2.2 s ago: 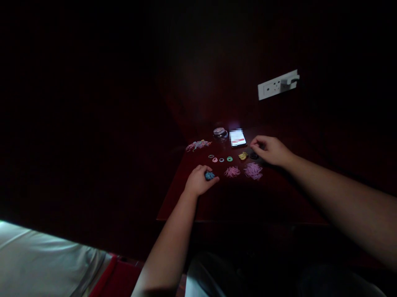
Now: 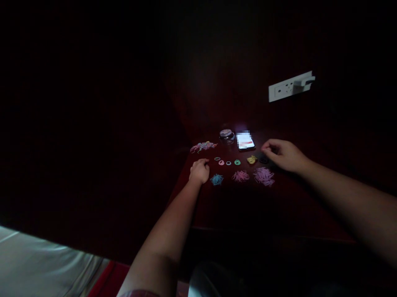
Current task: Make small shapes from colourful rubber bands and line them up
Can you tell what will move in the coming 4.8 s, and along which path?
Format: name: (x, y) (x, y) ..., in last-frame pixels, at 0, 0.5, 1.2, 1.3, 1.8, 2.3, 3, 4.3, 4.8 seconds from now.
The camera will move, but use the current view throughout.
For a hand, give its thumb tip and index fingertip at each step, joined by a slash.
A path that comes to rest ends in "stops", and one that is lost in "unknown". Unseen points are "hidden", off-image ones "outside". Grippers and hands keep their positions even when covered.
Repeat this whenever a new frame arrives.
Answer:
small tangle of pink, purple and blue rubber bands: hidden hidden hidden hidden (206, 154) (203, 161) (207, 164) stops
left hand: (208, 166)/(210, 161) (210, 155)/(210, 151) (208, 148)/(208, 147) (206, 148)/(207, 149) (205, 154)/(206, 155) (201, 161)/(201, 159) (198, 158)/(197, 154) (202, 165)/(201, 166) (203, 164)/(202, 166)

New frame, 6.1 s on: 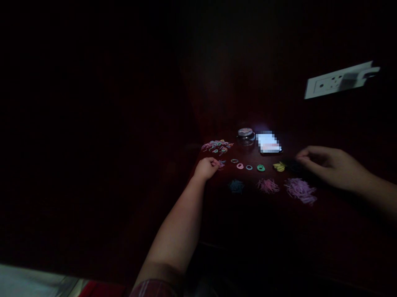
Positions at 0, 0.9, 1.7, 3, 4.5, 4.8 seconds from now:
dark blue rubber band: hidden hidden hidden hidden (230, 162) (266, 167)
left hand: (219, 166)/(219, 166) (216, 163)/(217, 163) (214, 161)/(215, 162) (217, 165)/(215, 162) (232, 162)/(229, 159) (265, 172)/(264, 169)

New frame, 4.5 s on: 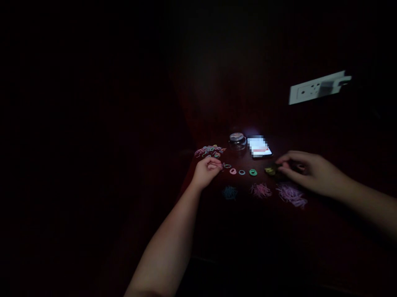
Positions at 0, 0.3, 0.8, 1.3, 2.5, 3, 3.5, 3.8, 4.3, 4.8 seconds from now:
dark blue rubber band: (222, 167) (257, 172) (259, 174) (259, 175) (287, 173) hidden hidden hidden hidden hidden
left hand: (224, 168)/(221, 165) (256, 177)/(255, 174) (259, 178)/(254, 173) (258, 177)/(253, 172) (206, 172)/(208, 171) (207, 172)/(209, 170) (209, 170)/(209, 171) (206, 165)/(207, 167) (208, 166)/(209, 167) (209, 167)/(210, 168)

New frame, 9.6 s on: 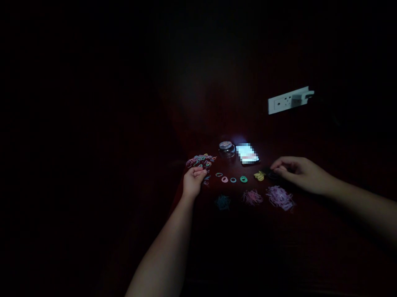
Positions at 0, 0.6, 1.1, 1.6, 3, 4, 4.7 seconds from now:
light purple rubber band: (207, 172) (235, 174) (242, 176) stops
left hand: (207, 171)/(203, 170) (235, 175)/(228, 169) (240, 177)/(234, 171) (239, 177)/(235, 173) (239, 180)/(237, 174) stops
right hand: (272, 170)/(272, 173) (240, 181)/(235, 171) (245, 177)/(244, 179) (246, 176)/(246, 179) stops

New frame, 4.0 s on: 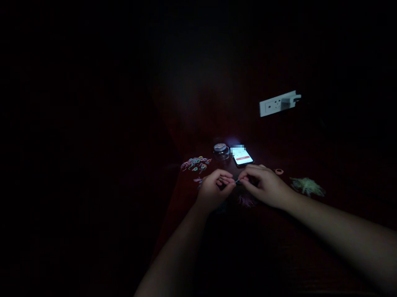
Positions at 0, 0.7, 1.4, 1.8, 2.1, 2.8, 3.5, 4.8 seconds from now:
light purple rubber band: (238, 181) (239, 180) (273, 184) hidden hidden hidden hidden hidden
left hand: (236, 185)/(233, 179) (235, 185)/(234, 179) (231, 183)/(230, 179) (224, 180)/(224, 177) (191, 178)/(192, 178) (198, 189)/(197, 190) (202, 181)/(203, 180) (203, 177)/(202, 177)
right hand: (243, 181)/(241, 183) (244, 180)/(244, 184) (276, 183)/(279, 186) (280, 193)/(283, 195) (278, 190)/(279, 191) (271, 180)/(273, 182) (268, 179)/(270, 181) (268, 178)/(268, 181)

